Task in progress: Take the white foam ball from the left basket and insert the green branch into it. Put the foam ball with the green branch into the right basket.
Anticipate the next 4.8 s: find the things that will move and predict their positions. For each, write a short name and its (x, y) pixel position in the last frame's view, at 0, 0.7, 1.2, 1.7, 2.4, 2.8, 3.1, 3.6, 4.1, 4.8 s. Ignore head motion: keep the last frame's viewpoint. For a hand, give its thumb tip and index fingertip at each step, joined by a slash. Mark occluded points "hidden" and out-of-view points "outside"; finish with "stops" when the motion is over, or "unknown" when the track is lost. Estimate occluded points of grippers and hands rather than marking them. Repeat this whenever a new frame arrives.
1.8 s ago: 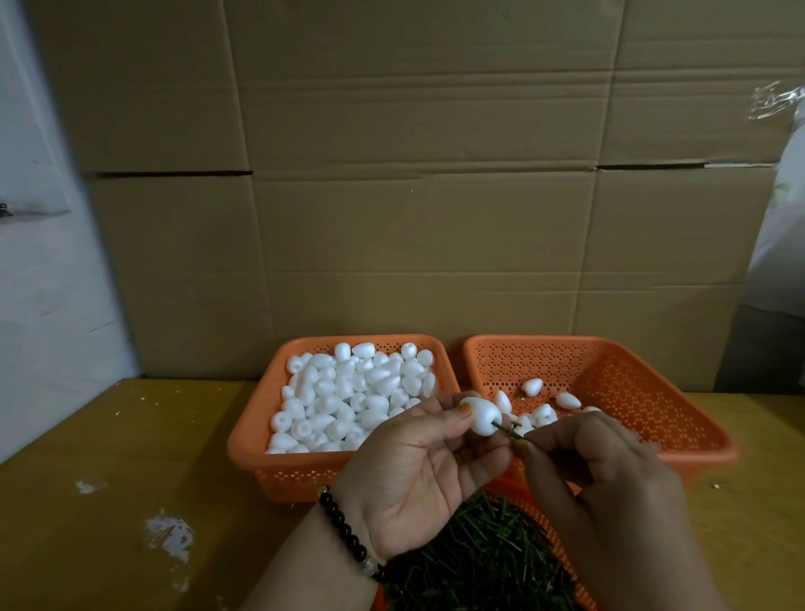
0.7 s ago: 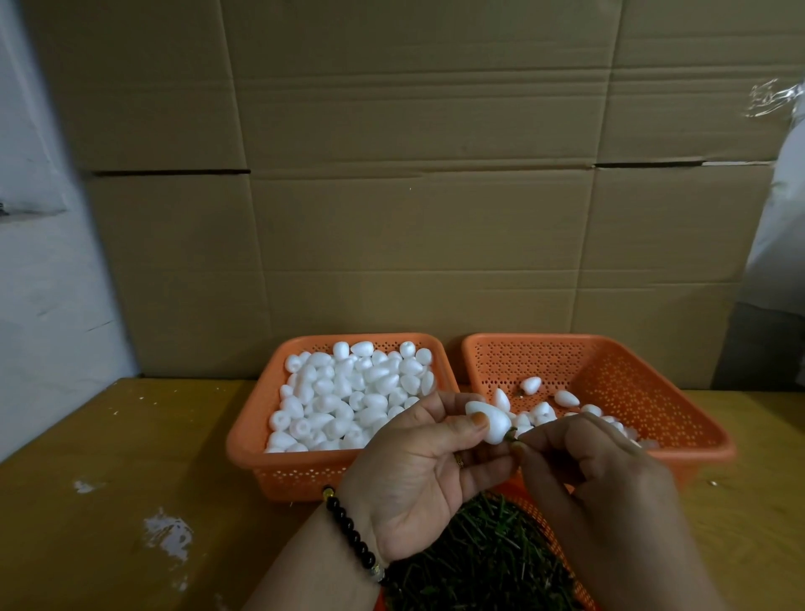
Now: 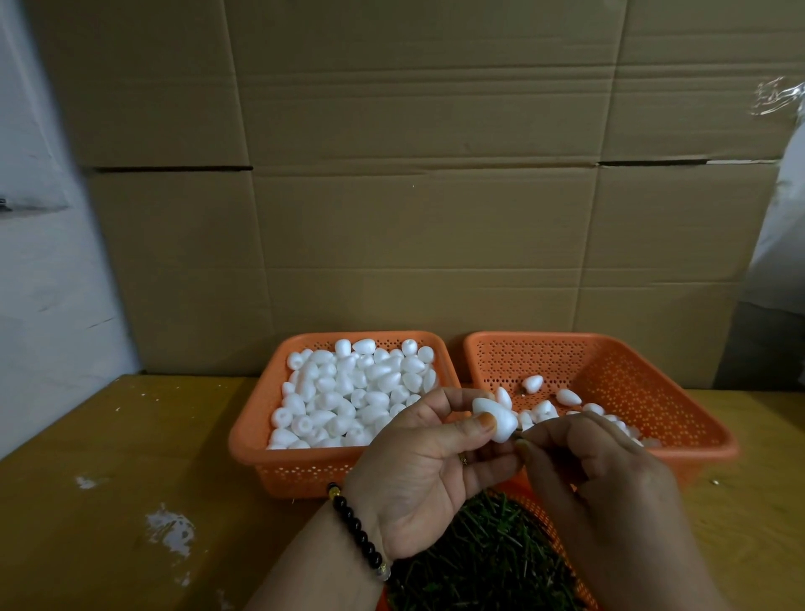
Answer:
white foam ball: (496, 420) (486, 408) (479, 399) (488, 401) (494, 421) (509, 407) (530, 410) hidden hidden hidden
short green branch: (517, 436) (506, 432) (497, 428) (507, 431) (518, 432) (533, 420) (551, 419) hidden hidden hidden
left hand: (504, 432)/(507, 403) (490, 422)/(500, 386) (482, 411)/(490, 369) (489, 415)/(502, 374) (502, 414)/(489, 414) (442, 377)/(457, 391) (412, 381)/(412, 369) (347, 375)/(357, 363) (373, 424)/(404, 403) (386, 407)/(399, 400)
right hand: (512, 442)/(518, 449) (511, 458)/(518, 431) (503, 462)/(515, 435) (500, 462)/(519, 450) (524, 450)/(522, 435) (546, 433)/(539, 429) (554, 427)/(558, 450) (516, 470)/(507, 448) (446, 569)/(424, 519) (446, 521)/(430, 483)

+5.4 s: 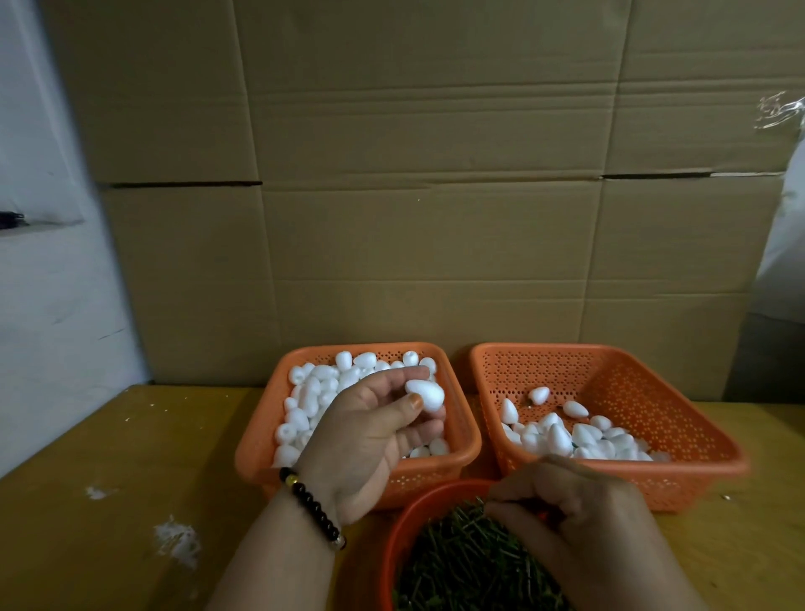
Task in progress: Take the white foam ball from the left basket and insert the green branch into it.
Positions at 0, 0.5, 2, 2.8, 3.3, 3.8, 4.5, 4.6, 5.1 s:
white foam ball: (425, 394) (443, 383) (500, 430) (503, 433) (504, 433) (498, 430) (465, 432) (467, 432) (472, 436)
short green branch: hidden (516, 444) (524, 445) (525, 447) (526, 447) (523, 444) (487, 430) (489, 427) (499, 440)
left hand: (425, 402)/(435, 379) (448, 390)/(469, 373) (501, 433)/(516, 430) (504, 434)/(518, 434) (506, 434)/(520, 434) (497, 432)/(515, 427) (474, 434)/(461, 420) (477, 441)/(465, 422) (478, 454)/(473, 421)
right hand: (487, 539)/(490, 516) (525, 470)/(514, 442) (525, 462)/(536, 464) (524, 459)/(536, 464) (530, 469)/(534, 464) (517, 471)/(523, 439) (505, 499)/(514, 442) (504, 499)/(515, 444) (510, 481)/(518, 441)

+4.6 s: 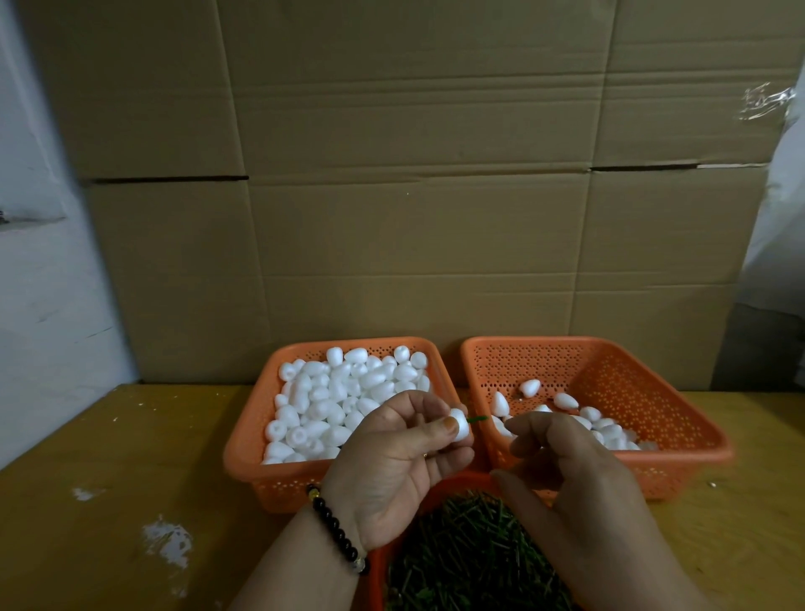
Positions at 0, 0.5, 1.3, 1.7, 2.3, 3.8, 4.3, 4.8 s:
white foam ball: (455, 425) (460, 428) (477, 446) (470, 439) (475, 451) (463, 435) (464, 417) (489, 452)
short green branch: (477, 420) (487, 432) (502, 447) (497, 444) (500, 455) (494, 438) (491, 408) hidden
left hand: (465, 433)/(453, 415) (466, 446)/(461, 414) (488, 451)/(490, 424) (477, 443)/(482, 416) (487, 461)/(496, 434) (476, 455)/(481, 416) (463, 410)/(474, 413) (497, 429)/(502, 455)
right hand: (493, 490)/(502, 435) (498, 472)/(505, 432) (511, 456)/(502, 452) (504, 443)/(509, 452) (504, 467)/(503, 473) (504, 475)/(504, 438) (495, 478)/(502, 441) (483, 483)/(491, 408)

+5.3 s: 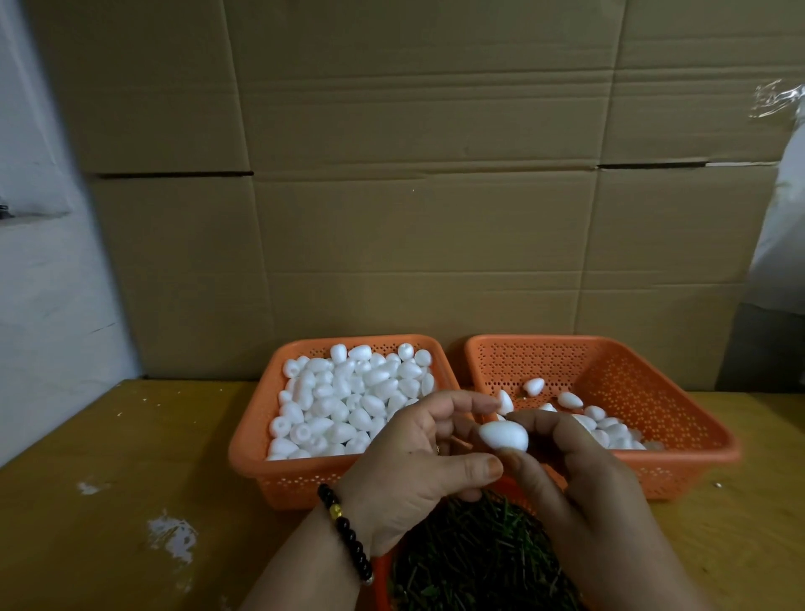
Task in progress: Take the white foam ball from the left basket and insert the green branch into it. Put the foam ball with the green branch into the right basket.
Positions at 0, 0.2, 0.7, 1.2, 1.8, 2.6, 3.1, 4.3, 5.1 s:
white foam ball: (504, 437) (503, 436) (498, 427) (577, 412) (591, 390) hidden hidden hidden hidden
short green branch: hidden hidden (510, 424) (582, 397) (588, 388) hidden hidden hidden hidden
left hand: (500, 470)/(505, 409) (508, 460)/(516, 418) (503, 435)/(526, 440) (482, 423)/(478, 418) (385, 402)/(391, 389) (404, 432)/(425, 423) (425, 409)/(440, 409) (415, 388)/(424, 361) (428, 377)/(440, 365)
right hand: (505, 466)/(494, 432) (507, 462)/(489, 434) (490, 465)/(511, 399) (559, 419)/(566, 385) (632, 428)/(646, 367) (439, 574)/(418, 513) (434, 562)/(423, 537) (439, 559)/(435, 535) (435, 564)/(433, 531)

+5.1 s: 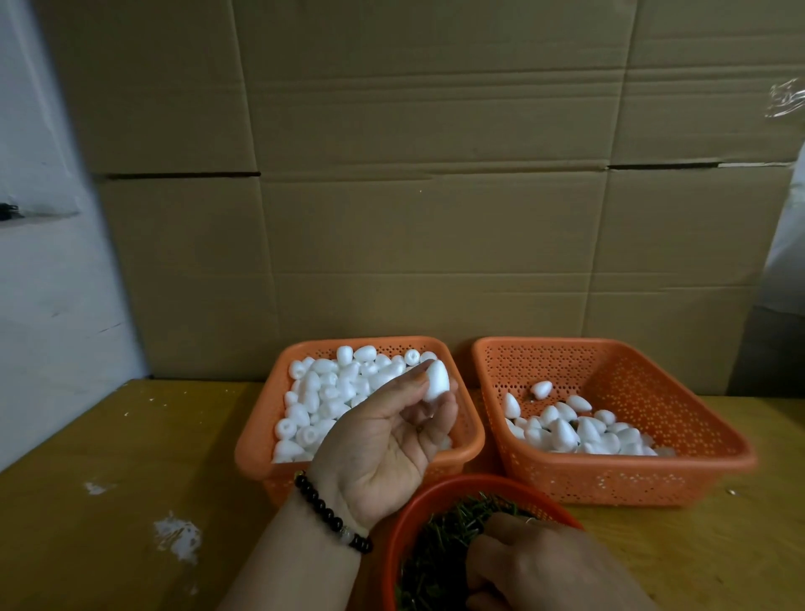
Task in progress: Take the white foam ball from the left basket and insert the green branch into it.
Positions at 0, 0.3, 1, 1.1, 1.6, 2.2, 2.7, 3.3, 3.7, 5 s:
white foam ball: (435, 380) (440, 387) (478, 409) (484, 413) (492, 420) (498, 424) (502, 426) (503, 427) (504, 427) (485, 412)
left hand: (437, 381)/(449, 368) (443, 389)/(462, 385) (477, 405)/(498, 403) (485, 408)/(508, 409) (498, 421)/(517, 418) (508, 430)/(524, 423) (511, 432)/(527, 426) (511, 434)/(535, 435) (509, 434)/(536, 436) (498, 425)/(491, 396)
right hand: (445, 571)/(442, 537) (462, 560)/(459, 529) (522, 458)/(530, 449) (527, 455)/(536, 450) (533, 464)/(533, 458) (533, 462)/(532, 460) (528, 449)/(537, 457) (534, 460)/(532, 460) (533, 461)/(533, 459) (522, 470)/(525, 424)

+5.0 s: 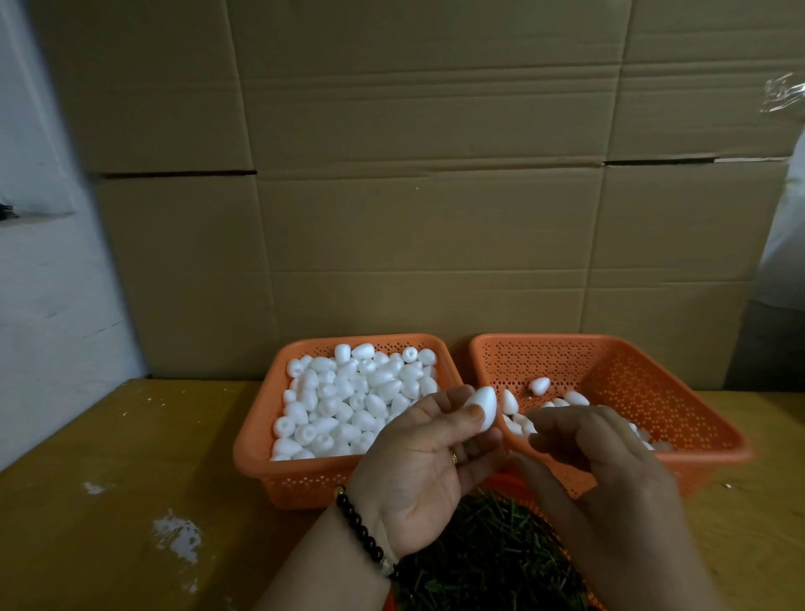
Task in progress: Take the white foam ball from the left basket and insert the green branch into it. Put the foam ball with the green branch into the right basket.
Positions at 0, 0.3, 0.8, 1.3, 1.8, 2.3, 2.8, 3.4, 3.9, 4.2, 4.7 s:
white foam ball: (482, 408) (500, 429) (511, 439) (510, 427) (518, 434) (522, 444) (577, 413) hidden hidden hidden hidden
short green branch: hidden (467, 428) (490, 421) (496, 405) (506, 419) (504, 426) (556, 391) hidden hidden hidden hidden
left hand: (494, 420)/(488, 392) (518, 461)/(508, 416) (537, 473)/(518, 398) (528, 449)/(504, 399) (550, 445)/(514, 413) (496, 401)/(516, 427) (460, 385)/(467, 403) (354, 382)/(355, 377) (370, 445)/(379, 424) (367, 435)/(373, 436) (390, 399)/(398, 377)
right hand: (518, 465)/(521, 420) (512, 469)/(508, 408) (510, 474)/(517, 442) (500, 471)/(517, 423) (503, 471)/(523, 440) (504, 475)/(521, 441) (562, 422)/(582, 407) (542, 505)/(522, 468) (445, 573)/(428, 519) (444, 567)/(432, 526) (456, 553)/(433, 539)

